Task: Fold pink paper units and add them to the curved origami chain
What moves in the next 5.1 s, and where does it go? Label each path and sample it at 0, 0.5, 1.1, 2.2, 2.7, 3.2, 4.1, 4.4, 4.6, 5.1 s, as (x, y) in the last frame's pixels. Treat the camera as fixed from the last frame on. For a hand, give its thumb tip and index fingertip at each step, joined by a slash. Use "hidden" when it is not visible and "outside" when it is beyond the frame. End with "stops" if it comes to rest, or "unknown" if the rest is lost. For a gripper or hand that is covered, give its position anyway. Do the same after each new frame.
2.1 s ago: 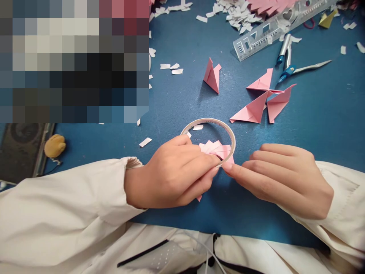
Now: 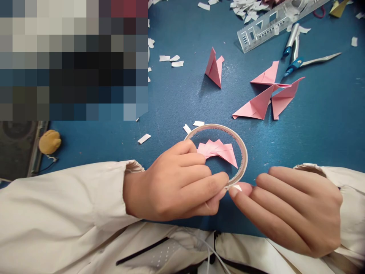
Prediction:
thin roll of double-sided tape: (216, 157) (216, 158) (216, 158) (216, 147) (213, 146) (212, 147) (207, 145) (209, 155) (201, 144) (192, 115)
small white piece of tape: (237, 187) (237, 189) (236, 190) (242, 179) (235, 171) (234, 175) (235, 167) (242, 160) (246, 155) (238, 163)
left hand: (220, 191)/(222, 181) (220, 190)/(223, 181) (222, 187)/(223, 182) (218, 174)/(199, 188) (220, 170)/(210, 180) (222, 181)/(223, 169) (221, 179)/(226, 162) (223, 183)/(224, 172) (216, 173)/(213, 164) (209, 158)/(212, 147)
right hand: (233, 211)/(229, 196) (231, 213)/(229, 198) (232, 212)/(229, 196) (248, 185)/(235, 180) (233, 177)/(234, 179) (237, 176)/(234, 181) (233, 169)/(259, 190) unknown

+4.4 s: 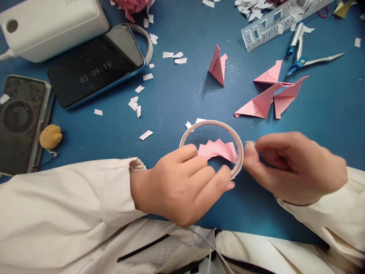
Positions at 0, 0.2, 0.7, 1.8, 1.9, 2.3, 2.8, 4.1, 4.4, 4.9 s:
thin roll of double-sided tape: (212, 152) (204, 141) (195, 111) stops
curved pink origami chain: (214, 149) (214, 149) (214, 149) (197, 168) (197, 166) (199, 162) (199, 159) (212, 191) stops
small white piece of tape: (244, 158) (248, 153) (240, 161) (226, 159) (227, 158) (228, 153) (219, 147) hidden hidden hidden
left hand: (224, 180)/(225, 169) (218, 170)/(215, 162) (211, 155)/(215, 144) (216, 158)/(220, 167) (215, 156)/(218, 166) (219, 158)/(221, 162) (213, 146)/(214, 162) (210, 163)/(210, 151) (213, 165)/(211, 150) (213, 166)/(212, 148)

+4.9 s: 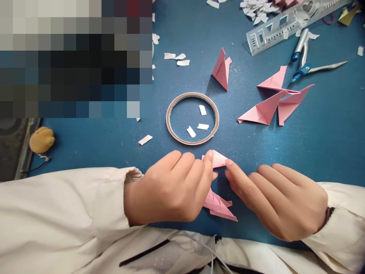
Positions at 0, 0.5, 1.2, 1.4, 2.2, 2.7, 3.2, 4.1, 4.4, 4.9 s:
curved pink origami chain: (212, 198) (208, 187) (206, 174) (217, 172) (207, 159) (205, 156) (203, 153) stops
left hand: (215, 173)/(214, 155) (215, 176)/(212, 167) (209, 174)/(199, 176) (221, 183)/(202, 194) (210, 192)/(227, 183) (209, 191)/(220, 181) (210, 192)/(220, 183) (217, 192)/(222, 182) (212, 191)/(222, 180) (214, 191)/(214, 186)
right hand: (234, 185)/(230, 164) (234, 171)/(230, 151) (254, 163)/(240, 145) (264, 168)/(257, 151) (256, 191)/(241, 188) (257, 196)/(239, 188) (248, 196)/(233, 183) (240, 187)/(232, 179) (247, 176)/(231, 176) (241, 186)/(230, 178)

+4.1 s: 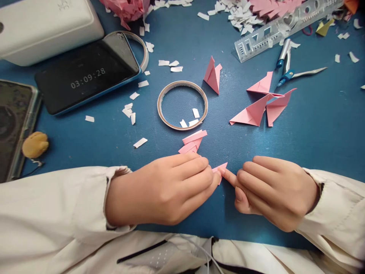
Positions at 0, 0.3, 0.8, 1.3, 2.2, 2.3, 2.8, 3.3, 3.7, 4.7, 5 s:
left hand: (209, 192)/(216, 182) (205, 191)/(216, 180) (207, 191)/(208, 186) (207, 189)/(214, 181) (205, 182)/(215, 175) (205, 181)/(216, 176) (204, 185)/(207, 182) (206, 183)/(215, 175) (206, 183)/(213, 177) stops
right hand: (233, 187)/(226, 179) (239, 175)/(224, 176) (234, 186)/(224, 179) (239, 171)/(223, 175) (257, 153)/(228, 156) (247, 165)/(223, 163) (233, 173)/(219, 164) (229, 181)/(223, 170) (230, 177)/(223, 166) stops

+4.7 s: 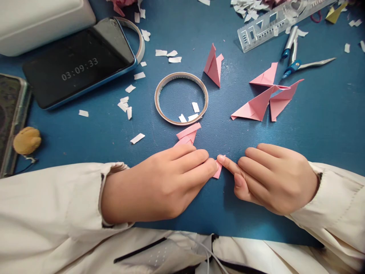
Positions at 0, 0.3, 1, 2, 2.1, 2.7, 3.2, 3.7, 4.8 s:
curved pink origami chain: (192, 145) (192, 145) (191, 148) (190, 151) (190, 151) (189, 151) (185, 155) (185, 156) (187, 150)
left hand: (206, 179)/(213, 173) (206, 181)/(212, 173) (211, 196)/(219, 171) (208, 195)/(230, 181) (209, 195)/(230, 181) (209, 194)/(231, 180) (209, 204)/(227, 181) (208, 202)/(234, 184) (203, 196)/(211, 178)
right hand: (231, 174)/(222, 160) (231, 174)/(223, 161) (242, 151)/(232, 133) (236, 170)/(230, 160) (235, 166)/(228, 162) (238, 166)/(233, 164) (231, 175)/(228, 169) (236, 182)/(253, 180) (238, 171)/(273, 172)

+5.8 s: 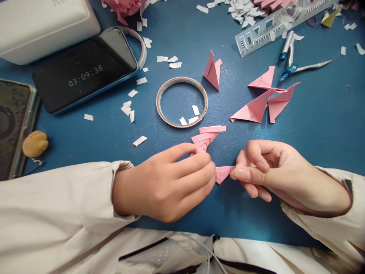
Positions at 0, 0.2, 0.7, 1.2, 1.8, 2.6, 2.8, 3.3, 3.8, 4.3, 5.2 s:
curved pink origami chain: (201, 147) (201, 147) (201, 143) (204, 139) (203, 139) (202, 138) (201, 137) (195, 138) (189, 142) (187, 137) (205, 149)
folded pink paper unit: (254, 110) (254, 110) (254, 110) (254, 110) (254, 110) (248, 127) (287, 113) (253, 131) (264, 139) (248, 161) (248, 172)
left hand: (206, 186)/(209, 181) (206, 185)/(211, 178) (211, 181)/(212, 169) (212, 179)/(212, 169) (212, 180)/(213, 170) (213, 179)/(214, 167) (212, 181)/(213, 167) (214, 179)/(208, 167) (214, 184)/(205, 171) (212, 175)/(203, 164) (223, 189)/(217, 177)
right hand: (238, 185)/(265, 172) (237, 186)/(263, 172) (234, 180)/(264, 174) (255, 139)/(268, 135) (268, 111)/(289, 82) (260, 126)/(250, 118) (268, 142)/(268, 139) (251, 142)/(267, 102) (245, 146)/(259, 127) (232, 167)/(234, 170) (231, 176)/(247, 183)

